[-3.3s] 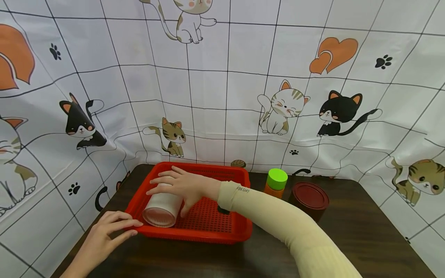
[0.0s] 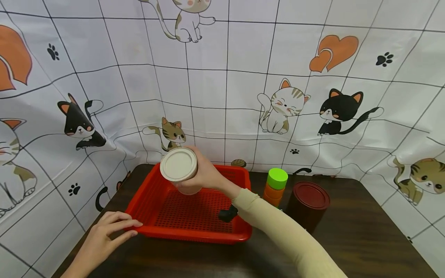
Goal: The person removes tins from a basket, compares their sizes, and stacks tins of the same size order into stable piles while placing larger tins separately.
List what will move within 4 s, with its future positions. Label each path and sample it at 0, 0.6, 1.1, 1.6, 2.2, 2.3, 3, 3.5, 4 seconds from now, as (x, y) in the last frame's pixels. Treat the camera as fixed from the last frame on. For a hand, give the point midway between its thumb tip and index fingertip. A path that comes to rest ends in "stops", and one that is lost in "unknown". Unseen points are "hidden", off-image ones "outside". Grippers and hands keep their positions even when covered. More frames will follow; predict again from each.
white tin with lid: (183, 171) (198, 166) (217, 162) (252, 147) (328, 145) (338, 149) (361, 174) (360, 187) (355, 198)
right hand: (178, 165) (196, 154) (217, 148) (255, 130) (332, 133) (341, 137) (365, 164) (363, 176) (356, 187)

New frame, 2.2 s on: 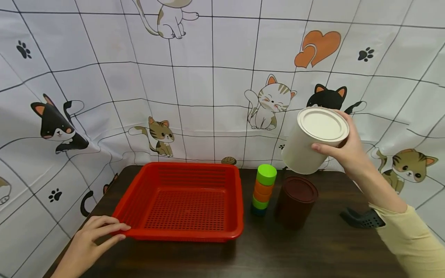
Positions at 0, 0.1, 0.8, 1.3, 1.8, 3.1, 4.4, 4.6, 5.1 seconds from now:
white tin with lid: (314, 141) (323, 144) (346, 167) (345, 180) (341, 190) (334, 204) stops
right hand: (317, 128) (326, 132) (349, 158) (348, 170) (342, 180) (338, 191) stops

